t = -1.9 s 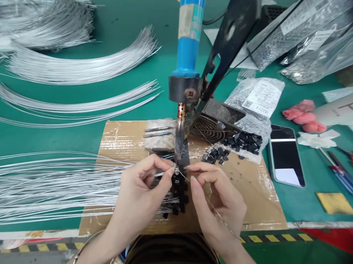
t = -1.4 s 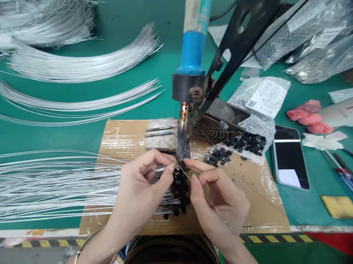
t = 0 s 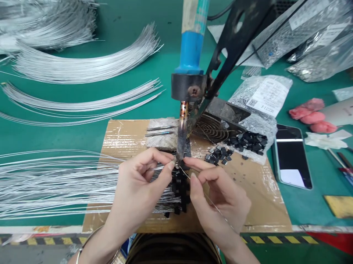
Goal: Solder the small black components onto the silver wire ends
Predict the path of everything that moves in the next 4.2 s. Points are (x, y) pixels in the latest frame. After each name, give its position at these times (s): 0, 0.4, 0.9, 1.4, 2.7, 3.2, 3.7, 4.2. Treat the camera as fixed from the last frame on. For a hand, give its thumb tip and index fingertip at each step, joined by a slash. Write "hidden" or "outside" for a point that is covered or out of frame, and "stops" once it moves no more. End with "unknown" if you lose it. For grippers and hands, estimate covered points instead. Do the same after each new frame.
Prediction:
silver wire lead: (85, 152) (82, 152) (83, 152) (81, 152) (82, 152) (79, 152) stops
right hand: (191, 178)/(195, 190) (191, 178)/(194, 189) (191, 178)/(193, 188) (190, 179)/(192, 188) (188, 179)/(190, 185) (188, 180)/(189, 186) (188, 178)/(188, 183) (187, 178)/(187, 182)

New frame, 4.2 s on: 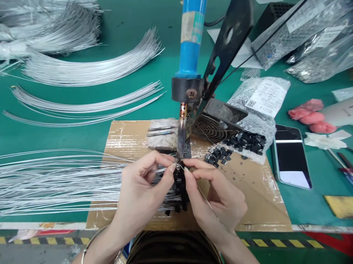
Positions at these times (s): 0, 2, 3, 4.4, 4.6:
thin solder wire: (207, 201) (294, 193) (275, 192) stops
silver wire lead: (85, 150) (73, 154) hidden hidden hidden
silver wire lead: hidden hidden (57, 124) (68, 137) (64, 138)
left hand: (175, 166)/(176, 172) (162, 178)/(170, 175) (127, 107)/(122, 107) (146, 122)/(147, 125) (152, 125)/(150, 117)
right hand: (187, 176)/(187, 179) (343, 191)/(278, 177) (270, 163)/(245, 165) (263, 164)/(244, 166) (260, 163)/(243, 166)

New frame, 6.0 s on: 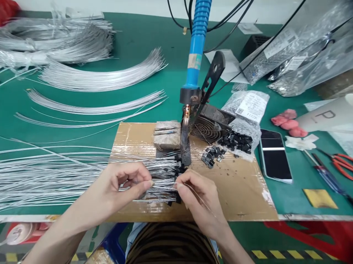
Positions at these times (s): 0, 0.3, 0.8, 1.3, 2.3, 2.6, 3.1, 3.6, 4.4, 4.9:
thin solder wire: (201, 200) (201, 203) (202, 200) (215, 182) (205, 189) (206, 188) (208, 186) (208, 186) (207, 187) (206, 188)
silver wire lead: (83, 163) (83, 163) (99, 164) (103, 153) (104, 152) stops
left hand: (154, 179)/(147, 192) (155, 180)/(146, 194) (177, 184)/(175, 195) (175, 175)/(174, 185) (177, 174)/(173, 182) (177, 176)/(173, 186) (177, 177)/(174, 187) (176, 176)/(175, 184) (175, 175)/(175, 183) (174, 174)/(174, 180)
right hand: (175, 185)/(177, 195) (176, 186)/(178, 196) (183, 184)/(183, 194) (216, 167)/(196, 173) (184, 177)/(178, 176) (183, 176)/(179, 178) (185, 176)/(182, 183) (186, 174)/(181, 178) (186, 174)/(181, 179) (184, 176)/(179, 177)

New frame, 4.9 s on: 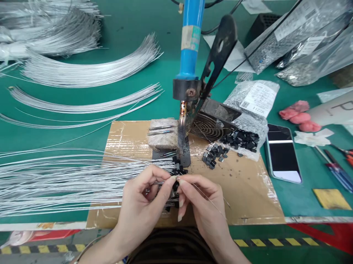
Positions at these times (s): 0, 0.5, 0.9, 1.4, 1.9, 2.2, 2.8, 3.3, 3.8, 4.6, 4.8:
thin solder wire: (206, 197) (207, 196) (211, 195) (208, 197) (252, 183) (248, 184) (253, 188) (217, 191) (216, 193) (213, 196) (212, 195)
silver wire lead: (88, 158) (89, 159) (90, 159) (90, 159) (96, 157) (94, 158) (93, 157) (96, 157) (95, 157) (94, 152) (95, 149)
small black component: hidden hidden hidden hidden (222, 158) (219, 157) (216, 167) (182, 178) (182, 179) (180, 169) (179, 164)
left hand: (171, 179)/(171, 185) (171, 181)/(172, 189) (172, 182)/(172, 190) (172, 180)/(173, 187) (171, 178)/(172, 180) (171, 179)/(173, 182) (171, 177)/(173, 183) (175, 180)/(176, 189) (177, 181)/(177, 189) (176, 168)/(176, 174) (176, 164)/(176, 169)
right hand: (182, 182)/(176, 183) (183, 181)/(179, 185) (185, 181)/(181, 187) (185, 181)/(179, 183) (226, 165)/(222, 161) (222, 160)/(222, 159) (218, 166)/(222, 166) (185, 172)/(186, 175) (184, 175)/(185, 178) (201, 174)/(201, 189) (194, 175)/(198, 185)

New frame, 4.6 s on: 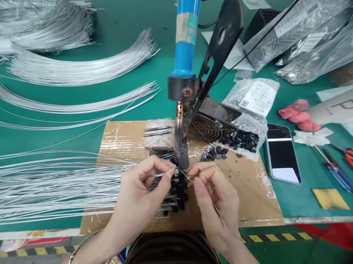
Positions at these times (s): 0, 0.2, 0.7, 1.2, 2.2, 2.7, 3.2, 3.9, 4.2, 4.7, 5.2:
thin solder wire: (212, 202) (211, 201) (209, 197) (209, 197) (208, 198) (207, 199) stops
small black component: (177, 172) (176, 168) (176, 164) (176, 163) (176, 165) stops
left hand: (174, 172)/(174, 179) (173, 167)/(173, 173) (173, 164)/(172, 169) (172, 163)/(171, 169) (171, 163)/(171, 169) (172, 163)/(172, 169) stops
right hand: (199, 178)/(200, 193) (193, 179)/(196, 190) (191, 175)/(195, 186) (190, 175)/(196, 185) (188, 177)/(193, 186) (187, 177)/(191, 186) (186, 178)/(191, 186) (187, 177)/(189, 186) (187, 177)/(189, 185) stops

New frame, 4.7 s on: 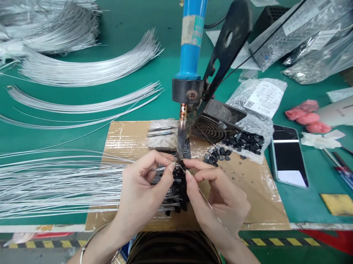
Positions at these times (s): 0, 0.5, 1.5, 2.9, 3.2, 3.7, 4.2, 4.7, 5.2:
thin solder wire: (207, 202) (207, 202) (206, 202) (206, 202) (233, 195) (261, 196) (259, 189) (260, 192) (235, 219)
silver wire lead: hidden hidden hidden hidden hidden (71, 125) (78, 125) (44, 130) (53, 168)
left hand: (173, 164)/(175, 170) (173, 165)/(175, 172) (173, 166)/(176, 173) (174, 167)/(176, 174) (165, 168)/(168, 174) (126, 129)/(125, 129) (136, 106)/(133, 101) (128, 113)/(125, 119) (136, 188)/(131, 197)
right hand: (188, 180)/(190, 185) (188, 179)/(190, 184) (188, 178)/(189, 183) (187, 179)/(189, 185) (212, 170)/(216, 177) (241, 163)/(245, 170) (240, 162)/(244, 168) (240, 163)/(243, 169) (207, 190)/(204, 196)

